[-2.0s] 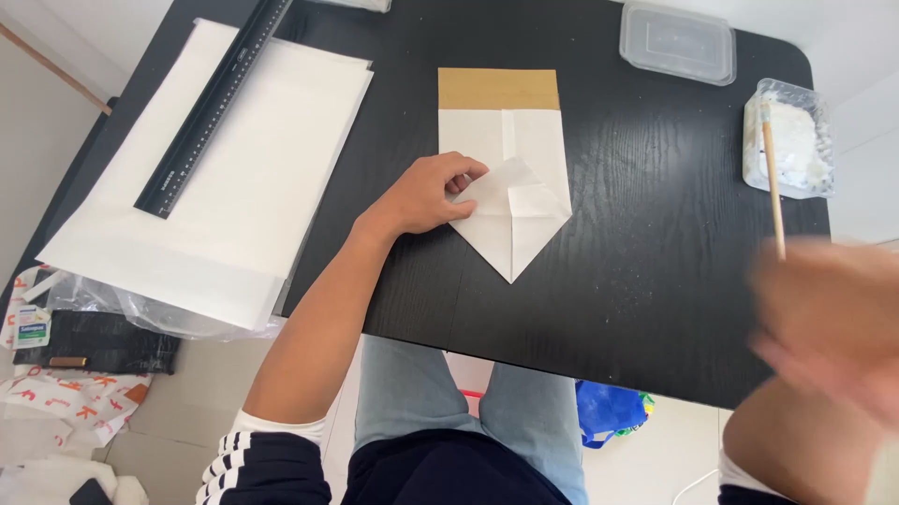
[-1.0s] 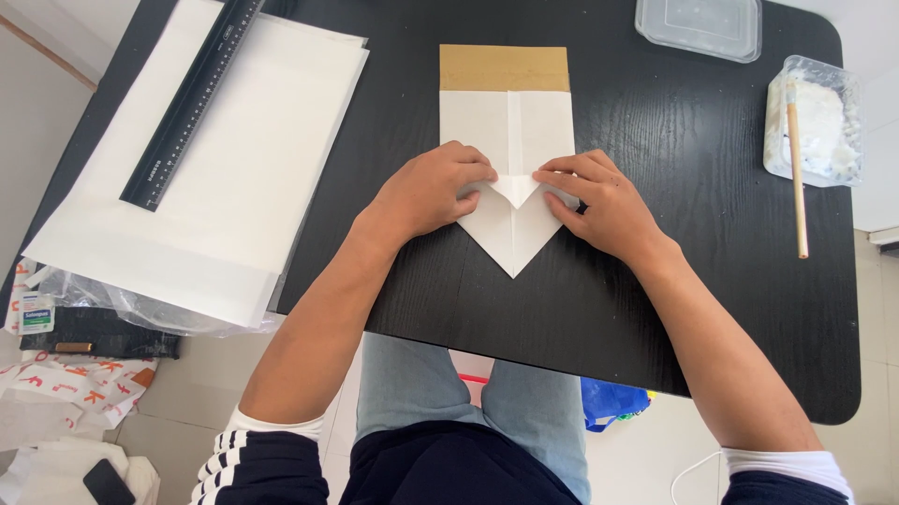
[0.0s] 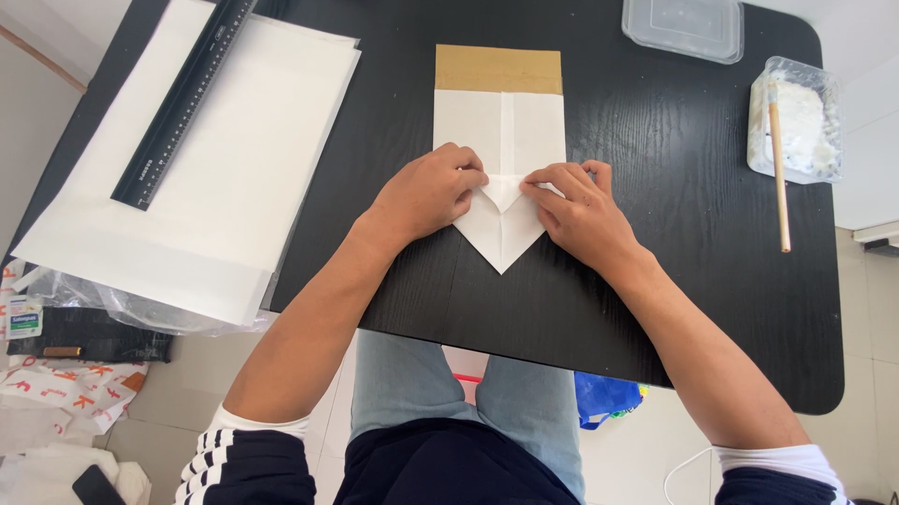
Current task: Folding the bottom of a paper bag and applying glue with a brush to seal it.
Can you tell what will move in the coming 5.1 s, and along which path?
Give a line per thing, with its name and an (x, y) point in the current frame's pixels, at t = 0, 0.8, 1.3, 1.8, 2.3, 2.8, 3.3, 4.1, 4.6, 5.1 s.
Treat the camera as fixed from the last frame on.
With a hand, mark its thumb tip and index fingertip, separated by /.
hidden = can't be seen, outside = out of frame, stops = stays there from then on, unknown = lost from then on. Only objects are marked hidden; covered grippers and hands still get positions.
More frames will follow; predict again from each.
left hand: (466, 192)/(477, 187) (469, 194)/(484, 200) (472, 194)/(482, 205) (467, 190)/(471, 192) (479, 202)/(492, 205) (483, 210)/(493, 211) (481, 213)/(496, 215) (477, 200)/(477, 207) (478, 202)/(482, 212) (474, 205)/(484, 209)
right hand: (546, 196)/(530, 191) (542, 200)/(525, 203) (537, 205)/(516, 210) (536, 208)/(518, 209) (534, 210)/(512, 215) (547, 203)/(527, 200) (546, 203)/(529, 204) (538, 209)/(513, 208) (538, 210)/(511, 220) (552, 237)/(522, 226)

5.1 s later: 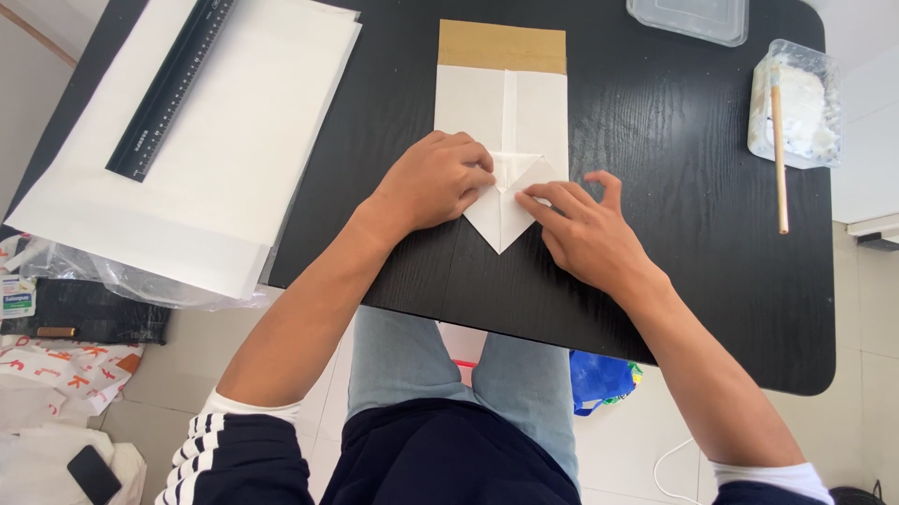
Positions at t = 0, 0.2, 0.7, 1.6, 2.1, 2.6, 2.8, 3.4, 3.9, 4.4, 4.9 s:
white paper bag with brown band: (501, 128) (503, 126) (501, 129) (500, 132) (494, 180) (488, 215) (488, 218) (498, 226) (500, 217) (506, 217) (507, 217)
left hand: (476, 183)/(486, 187) (467, 198)/(476, 194) (473, 250)/(476, 237) (470, 250)/(474, 228) (490, 343)/(501, 284) (490, 341)/(500, 334) (482, 336)/(488, 324) (466, 331)/(463, 329) (473, 319)/(469, 314) (482, 325)/(485, 313) (503, 347)/(509, 342)
right hand: (554, 215)/(523, 204) (557, 230)/(535, 219) (556, 245)/(532, 230) (525, 275)/(498, 259) (506, 333)/(497, 307) (514, 339)/(518, 309) (514, 340)/(519, 314) (515, 329)/(521, 330) (523, 315)/(528, 320) (514, 330)/(512, 327) (514, 329)/(511, 328)

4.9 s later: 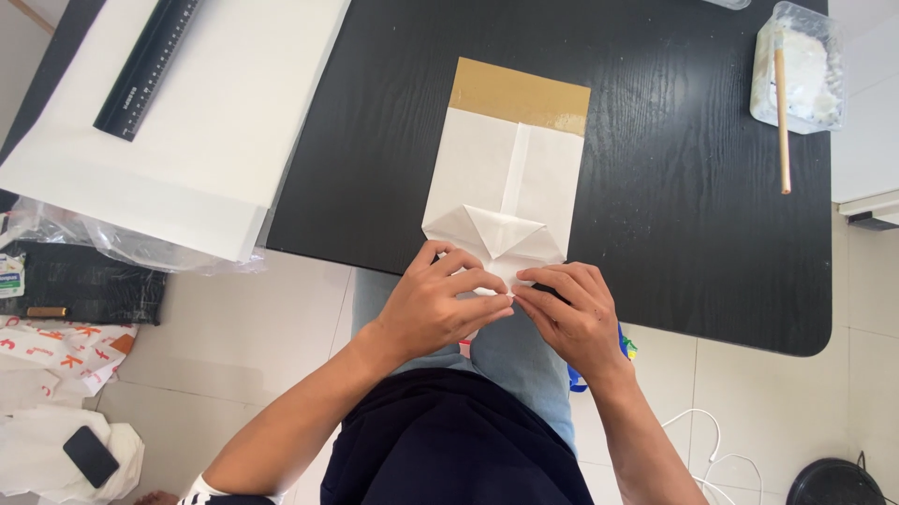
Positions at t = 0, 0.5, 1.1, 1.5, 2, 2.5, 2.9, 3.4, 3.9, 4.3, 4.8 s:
white paper bag with brown band: (508, 177) (508, 179) (508, 178) (507, 164) (515, 150) stops
left hand: (505, 307)/(510, 302) (480, 291)/(487, 286) (474, 281)/(471, 277) (474, 265)/(462, 262) (486, 246)/(468, 240) (491, 234)/(475, 236) (498, 240)/(480, 230) (517, 216)/(520, 196) (522, 211)/(516, 194) stops
right hand: (515, 290)/(512, 289) (526, 288)/(522, 287) (532, 285)/(532, 280) (537, 264)/(543, 267) (544, 248)/(553, 253) (543, 242)/(553, 249) (541, 239)/(549, 248) (541, 238)/(549, 249) (531, 251)/(536, 244) (473, 288)/(487, 250) (470, 297)/(490, 250)

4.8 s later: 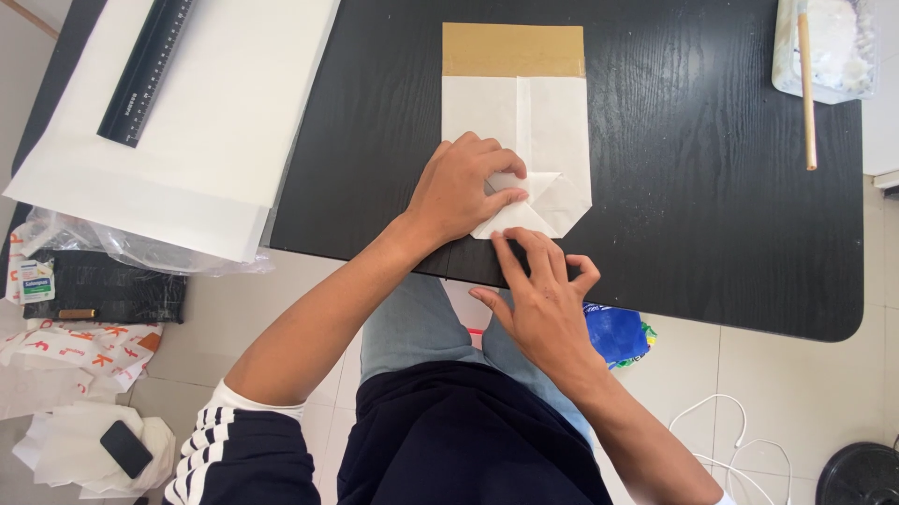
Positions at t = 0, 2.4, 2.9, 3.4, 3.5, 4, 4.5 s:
white paper bag with brown band: (515, 132) (508, 109) stops
left hand: (527, 192)/(520, 177) (491, 215)/(489, 202) stops

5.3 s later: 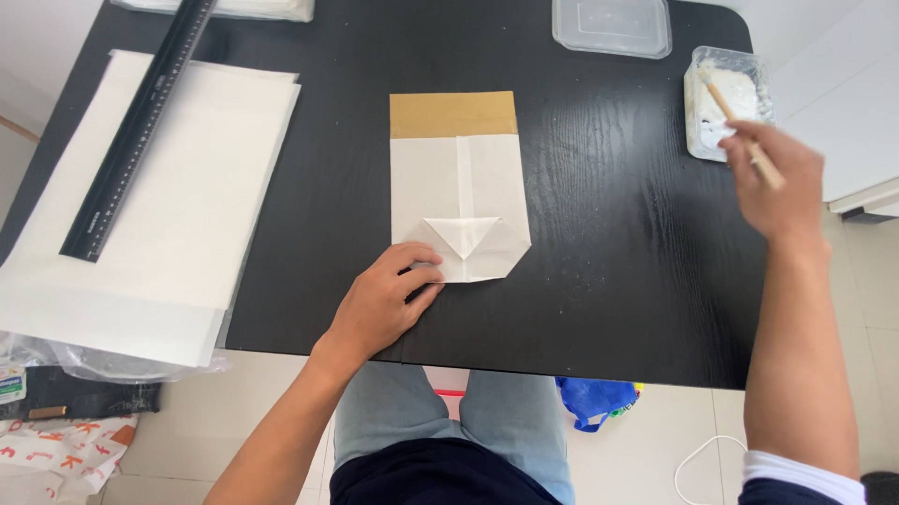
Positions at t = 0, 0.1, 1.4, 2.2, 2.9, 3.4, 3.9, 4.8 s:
white paper bag with brown band: (458, 187) (459, 185) (458, 179) (433, 157) (426, 136) (424, 142) stops
wooden glue brush: (739, 128) (783, 104) (811, 72) (728, 72) (645, 153) (650, 158) (644, 167) (632, 228)
left hand: (436, 282)/(435, 285) (438, 281)/(438, 284) (438, 278)/(438, 265) (433, 266)/(433, 239) (418, 230)/(416, 234) (419, 235)/(419, 239) stops
right hand: (728, 144)/(727, 128) (773, 108)/(762, 103) (844, 61)/(822, 90) (799, 139)/(788, 147) (697, 146)/(680, 151) (680, 157)/(671, 156) (677, 160)/(664, 165) (641, 224)/(633, 224)

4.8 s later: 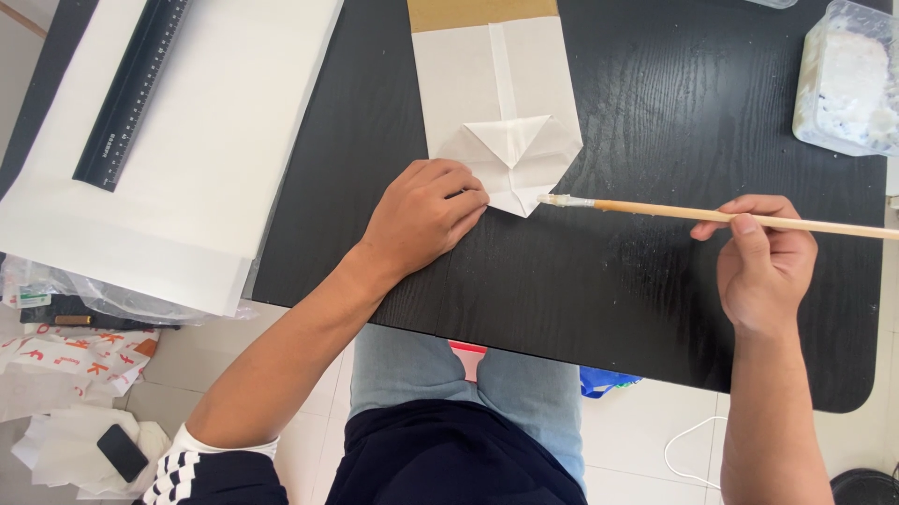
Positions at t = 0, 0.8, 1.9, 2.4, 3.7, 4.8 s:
wooden glue brush: (723, 217) (725, 226) (724, 236) (759, 227) (740, 165) (750, 171)
left hand: (481, 200)/(477, 206) (481, 200)/(477, 206) (481, 199)/(475, 207) (481, 203)/(476, 207) (475, 204)/(472, 182) (470, 208)/(470, 184)
right hand: (737, 214)/(726, 213) (730, 223)/(722, 221) (728, 232)/(717, 227) (761, 227)/(748, 213) (745, 158)/(741, 167) (758, 163)/(735, 162)

